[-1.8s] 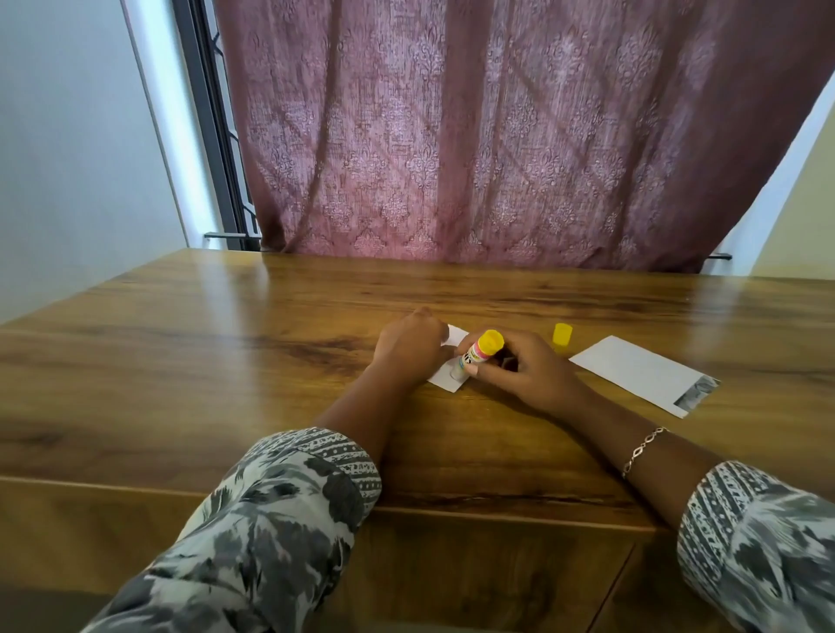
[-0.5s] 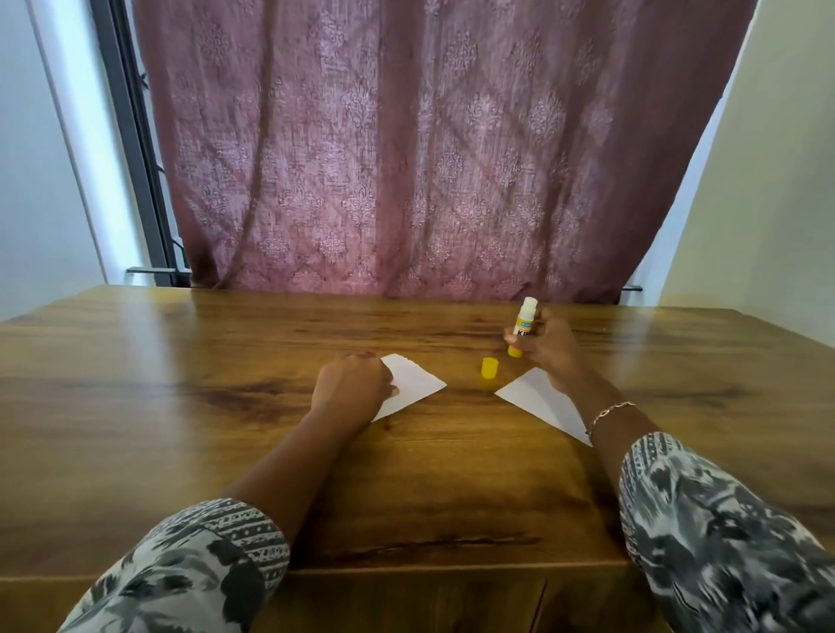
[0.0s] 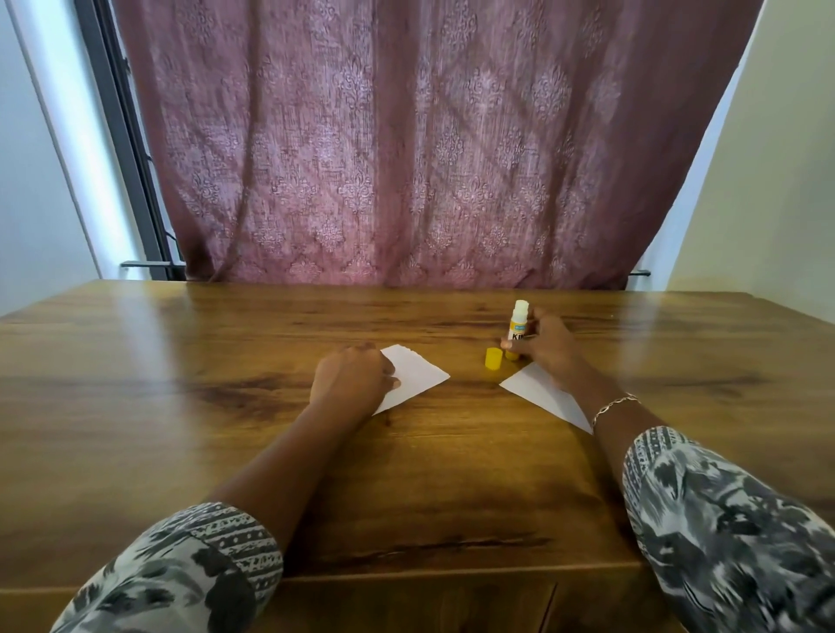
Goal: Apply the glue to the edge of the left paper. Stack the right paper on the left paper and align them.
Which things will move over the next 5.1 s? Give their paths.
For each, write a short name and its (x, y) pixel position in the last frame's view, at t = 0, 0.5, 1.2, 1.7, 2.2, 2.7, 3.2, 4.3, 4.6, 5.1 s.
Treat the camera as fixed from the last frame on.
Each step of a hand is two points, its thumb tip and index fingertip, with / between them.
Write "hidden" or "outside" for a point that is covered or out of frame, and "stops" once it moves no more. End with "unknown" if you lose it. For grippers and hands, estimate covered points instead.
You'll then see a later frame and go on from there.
white paper with torn edge: (408, 375) (408, 375) (408, 375) (408, 375) (408, 375) (408, 375) (371, 386) (382, 280) (389, 275) (356, 336)
white paper square with printed strip: (544, 393) (544, 393) (566, 389) (502, 309) (381, 317) (401, 323) (429, 331) (402, 330) (405, 323) (409, 321)
left hand: (399, 367)/(395, 357) (398, 368)/(393, 362) (397, 366)/(394, 359) (393, 336)/(383, 330) (348, 318)/(357, 326) (355, 326)/(356, 331) (357, 369)/(318, 356) (356, 304)/(368, 303) (363, 305)/(376, 298) (370, 301)/(383, 294)
right hand: (499, 348)/(511, 322) (581, 359)/(581, 352) (572, 387)/(581, 369) (523, 300)/(538, 284) (426, 327)/(420, 327) (479, 293)/(469, 287) (480, 305)/(476, 304) (456, 304)/(454, 298) (459, 302)/(460, 287) (465, 297)/(468, 284)

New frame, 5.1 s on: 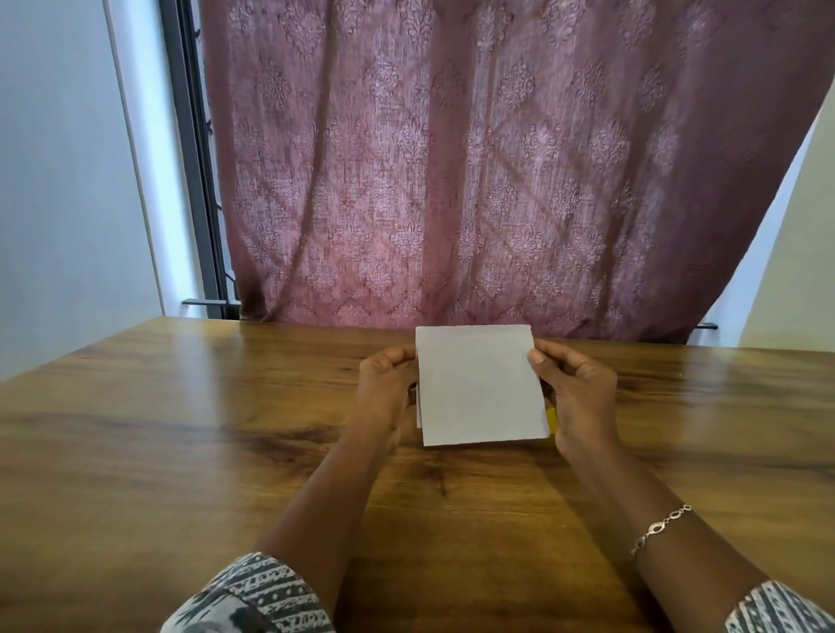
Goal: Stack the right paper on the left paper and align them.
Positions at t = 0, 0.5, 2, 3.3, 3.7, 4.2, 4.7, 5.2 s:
white paper with torn edge: (419, 398) hidden (410, 402) (405, 411) (410, 412) (418, 427) (419, 427) (417, 411)
left hand: (427, 354)/(442, 348) (436, 358)/(449, 353) (423, 339)/(430, 330) (420, 335)/(431, 333) (422, 338)/(429, 343) (419, 344)/(426, 348) (418, 346)/(424, 350) (424, 333)/(432, 324)
right hand: (528, 354)/(530, 339) (532, 352)/(535, 338) (526, 354)/(530, 351) (519, 360)/(521, 355) stops

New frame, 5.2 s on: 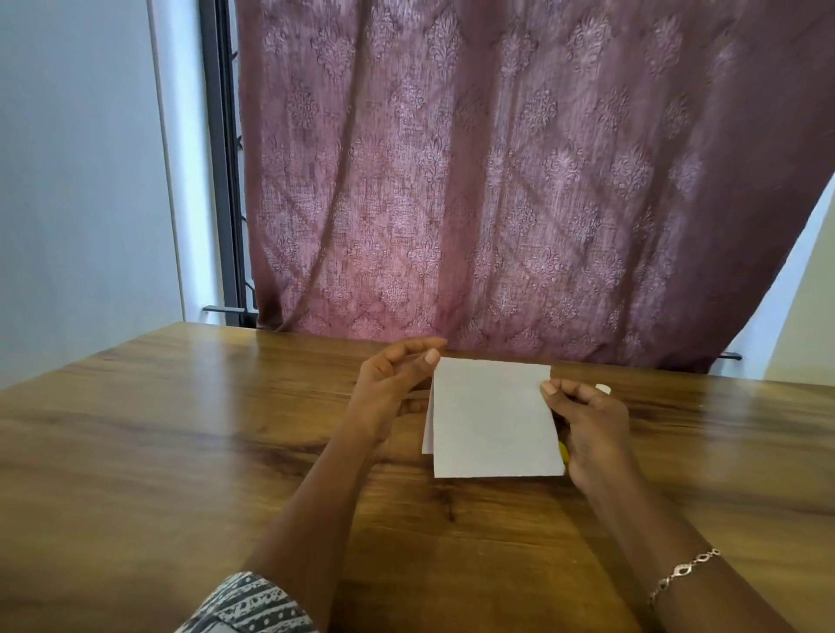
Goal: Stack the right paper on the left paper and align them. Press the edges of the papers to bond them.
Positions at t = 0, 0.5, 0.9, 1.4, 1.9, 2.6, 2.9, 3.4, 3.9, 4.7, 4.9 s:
white paper square with printed strip: (494, 419) (495, 417) (465, 402) (446, 411) (445, 414) (443, 394) (442, 391) (438, 390) (457, 392) (482, 409) (477, 410)
left hand: (438, 353)/(446, 344) (440, 368)/(441, 359) (419, 350)/(421, 355) (437, 353)/(440, 353) (438, 356)/(441, 357) (403, 341)/(405, 343) (392, 338)/(397, 341) (380, 337)/(382, 340) (421, 341)/(414, 326) (487, 342)/(487, 353) (477, 341)/(479, 353)
right hand: (536, 386)/(539, 381) (539, 388)/(539, 384) (543, 364)/(547, 353) (451, 354)/(445, 356) (448, 359)/(446, 364) (486, 358)/(481, 364) (501, 353)/(496, 358) (509, 344)/(498, 340) (500, 351)/(501, 350) (495, 353)/(494, 361) (490, 361)/(487, 368)

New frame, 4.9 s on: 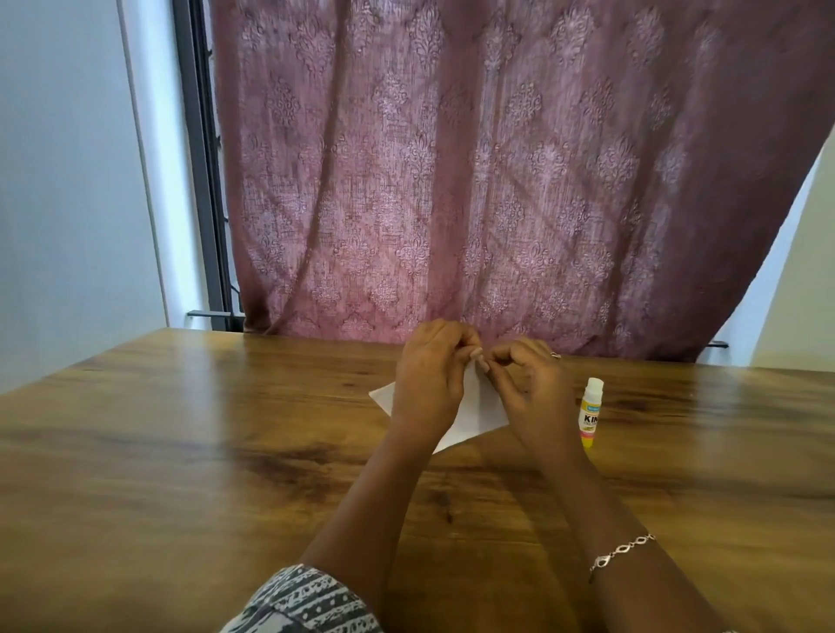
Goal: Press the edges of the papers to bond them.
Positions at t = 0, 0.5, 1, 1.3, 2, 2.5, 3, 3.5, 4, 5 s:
white paper square with printed strip: (472, 409) (450, 393) (450, 381) (456, 387) (485, 406) (471, 406) (457, 389) (468, 382) (489, 417) (460, 390)
left hand: (470, 338)/(472, 350) (436, 323)/(441, 323) (420, 317)/(429, 323) (414, 317)/(423, 324) (490, 346)/(485, 353) (458, 336)/(464, 342) (425, 319)/(428, 319) (409, 318)/(413, 326) (488, 352)/(487, 345) (440, 332)/(440, 336)
right hand: (483, 358)/(480, 365) (486, 362)/(482, 369) (505, 361)/(502, 365) (503, 363)/(505, 364) (492, 359)/(486, 365) (477, 367)/(474, 366) (495, 377)/(494, 375) (518, 357)/(524, 356) (495, 365)/(494, 367) (487, 390)/(486, 388)

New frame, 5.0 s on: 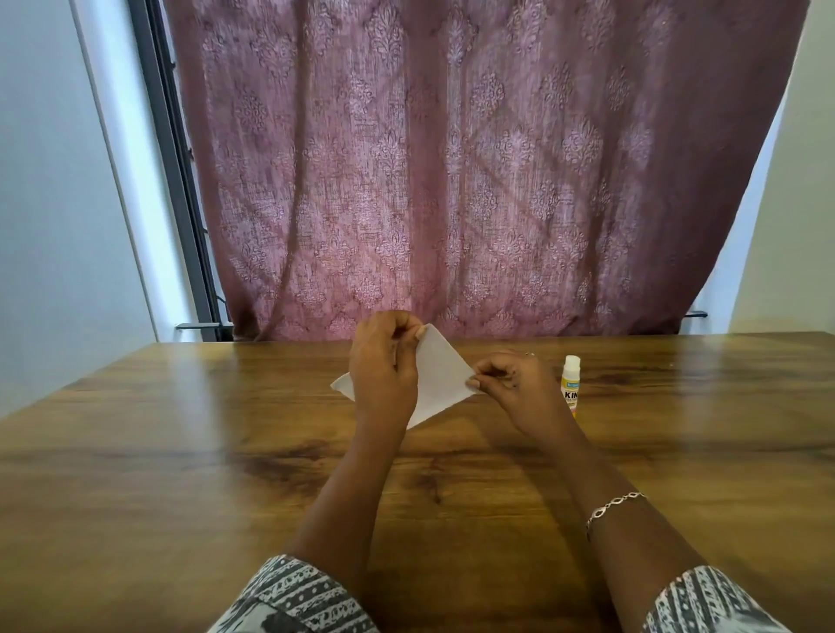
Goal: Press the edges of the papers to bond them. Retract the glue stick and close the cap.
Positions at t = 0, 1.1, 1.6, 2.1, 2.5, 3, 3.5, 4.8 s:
glue stick: (570, 386) (570, 386) (570, 386) (570, 386) (570, 386) (574, 385) (481, 386) (469, 388)
white paper square with printed strip: (437, 377) (446, 412) (445, 428) (461, 440) stops
left hand: (414, 323)/(416, 327) (415, 409)/(411, 393) (421, 427)/(413, 408) (448, 403)/(435, 372) (455, 402)/(443, 370) (473, 390)/(451, 365) (484, 383)/(481, 356) (484, 385)/(481, 362)
right hand: (467, 376)/(466, 374) (472, 392)/(473, 373) (466, 422)/(469, 409) (523, 379)/(528, 374) (597, 405)/(591, 365) (555, 395)/(562, 373) (473, 393)/(469, 375) (454, 419)/(464, 387)

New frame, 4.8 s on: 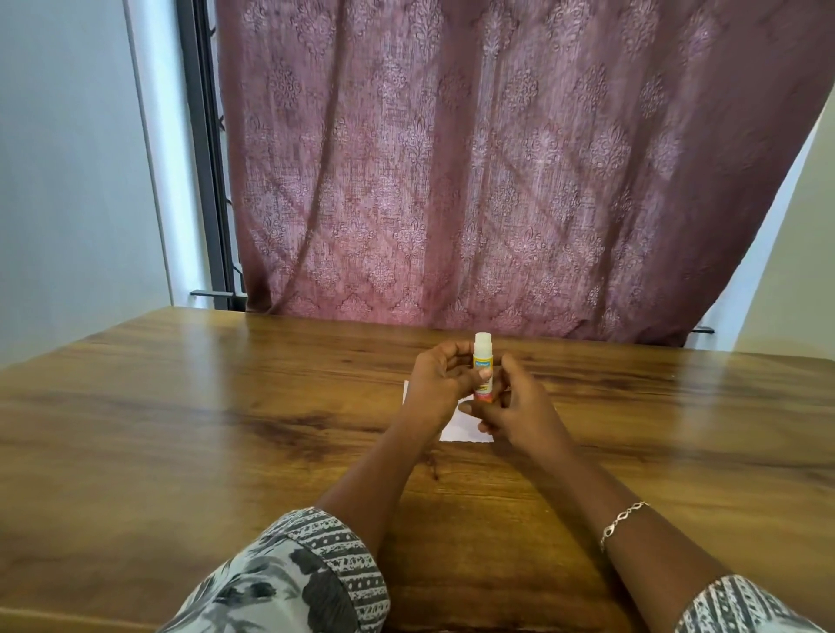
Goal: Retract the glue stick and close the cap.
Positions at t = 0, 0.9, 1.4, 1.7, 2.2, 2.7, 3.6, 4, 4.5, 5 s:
right hand: (458, 404)/(472, 374) (464, 408)/(472, 380) (475, 406)/(474, 384) (469, 411)/(481, 391) (466, 410)/(475, 378) (463, 408)/(473, 375) stops

